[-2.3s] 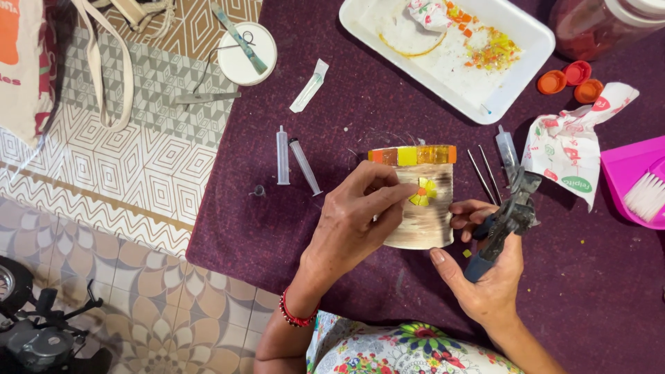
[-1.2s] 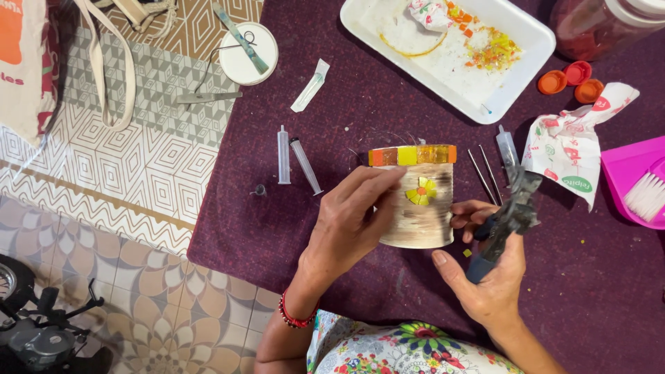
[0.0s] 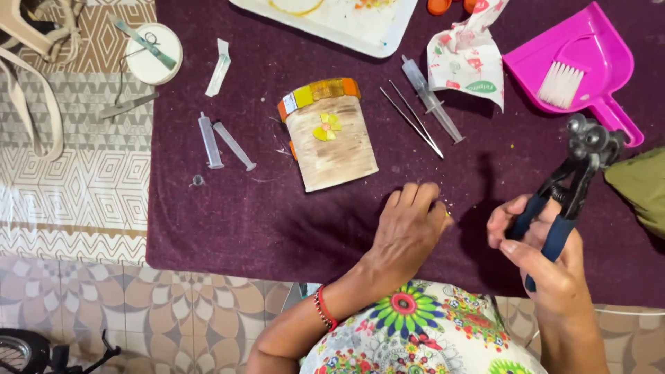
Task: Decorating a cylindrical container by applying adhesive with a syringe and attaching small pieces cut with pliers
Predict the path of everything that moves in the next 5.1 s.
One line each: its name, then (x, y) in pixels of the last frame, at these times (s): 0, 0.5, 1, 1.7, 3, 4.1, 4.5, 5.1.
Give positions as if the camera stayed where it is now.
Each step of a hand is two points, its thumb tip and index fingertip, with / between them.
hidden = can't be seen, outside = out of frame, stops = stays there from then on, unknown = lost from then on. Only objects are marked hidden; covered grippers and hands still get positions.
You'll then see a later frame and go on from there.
blue-handled mosaic cutting pliers: (568, 185) (506, 210) (438, 237) (436, 238) (432, 235) (428, 233) (427, 233) (433, 236)
left hand: (454, 222)/(438, 216) (430, 229)/(430, 219) (396, 219)/(401, 200) (401, 211)/(401, 206) (393, 211)/(391, 204) stops
right hand: (507, 247)/(510, 214) (475, 276)/(463, 247) (438, 300)/(422, 284) (446, 302)/(424, 273) (439, 287)/(436, 282) (450, 291)/(431, 282) stops

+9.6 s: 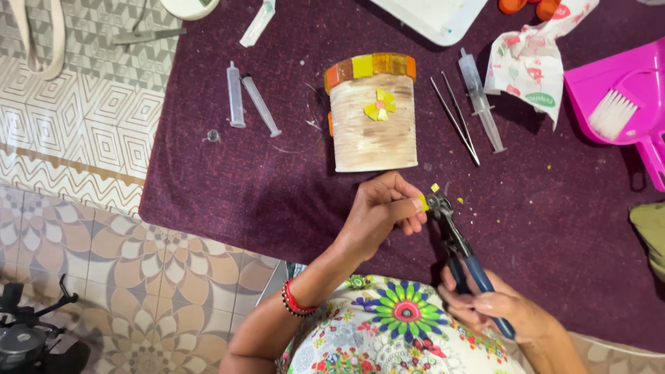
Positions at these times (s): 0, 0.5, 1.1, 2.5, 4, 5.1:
blue-handled mosaic cutting pliers: (454, 237) (451, 236) (450, 235) (478, 233) (459, 242) (454, 243)
left hand: (421, 204)/(419, 202) (421, 204)/(417, 201) (419, 207)/(418, 205) (429, 212)/(435, 212) (423, 211)/(426, 202) (419, 212)/(427, 204)
right hand: (472, 304)/(450, 290) (471, 306)/(441, 287) (462, 302)/(445, 288) (498, 309)/(467, 285) (483, 310)/(451, 289) (464, 309)/(455, 295)

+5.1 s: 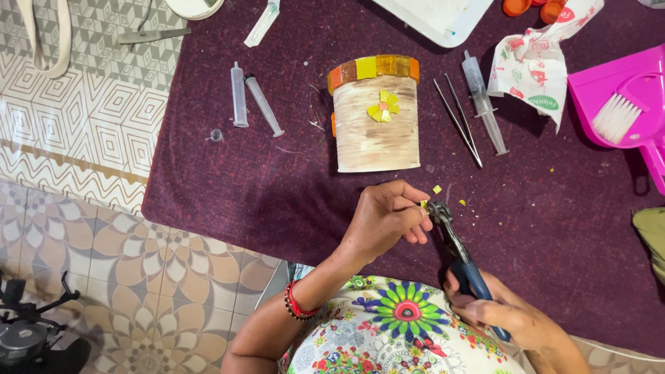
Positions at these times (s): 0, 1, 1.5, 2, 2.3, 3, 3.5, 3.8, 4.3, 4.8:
right hand: (464, 310)/(455, 296) (469, 317)/(445, 288) stops

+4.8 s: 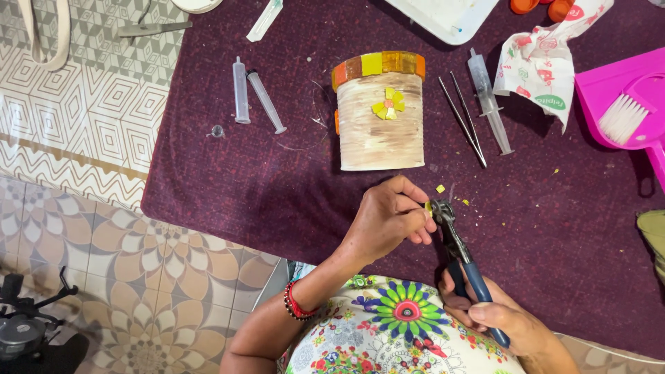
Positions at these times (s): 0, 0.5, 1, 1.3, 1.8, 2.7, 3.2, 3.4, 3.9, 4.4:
blue-handled mosaic cutting pliers: (456, 244) (454, 242) (453, 242) (453, 244) (474, 242) (464, 247) (463, 248) (461, 248) (460, 251) (466, 243)
left hand: (421, 219)/(424, 204) (421, 218)/(425, 202) (417, 218)/(421, 203) (419, 219)/(422, 203) (427, 212)/(437, 208) (432, 209)/(437, 208) (431, 212)/(436, 211) (431, 213)/(435, 213) (427, 214)/(433, 214) (429, 211)/(435, 206)
right hand: (471, 314)/(445, 291) (473, 311)/(444, 288) (459, 306)/(450, 294) (462, 307)/(448, 292) (495, 316)/(462, 287) (487, 321)/(457, 298) (485, 320)/(457, 300) (484, 320)/(457, 302) (475, 317)/(455, 299) (484, 316)/(455, 286)

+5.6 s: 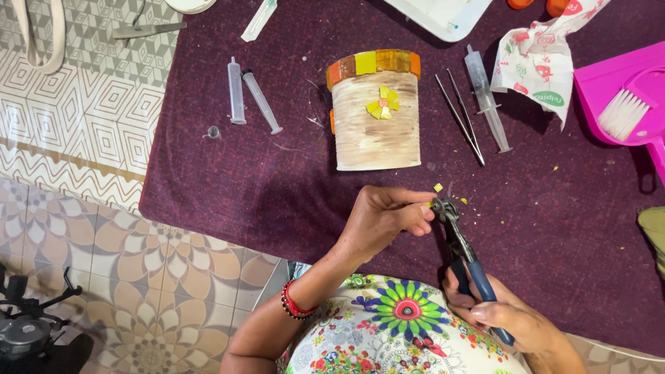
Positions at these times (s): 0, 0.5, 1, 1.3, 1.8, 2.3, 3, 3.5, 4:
blue-handled mosaic cutting pliers: (459, 242) (457, 243) (455, 244) (453, 247) (455, 242) (473, 232) (467, 238) stops
left hand: (424, 210)/(433, 198) (426, 211)/(433, 200) (424, 212)/(432, 202) (420, 215)/(434, 207) (419, 214)/(434, 198) (411, 218)/(429, 196) (428, 215)/(429, 210) (434, 208)/(431, 206) (434, 209)/(432, 205)
right hand: (476, 314)/(450, 290) (472, 314)/(448, 290) (469, 311)/(447, 290) (469, 315)/(446, 292) (469, 311)/(450, 291) (489, 305)/(462, 283) (484, 316)/(455, 281) (484, 315)/(455, 286) (476, 316)/(456, 297)

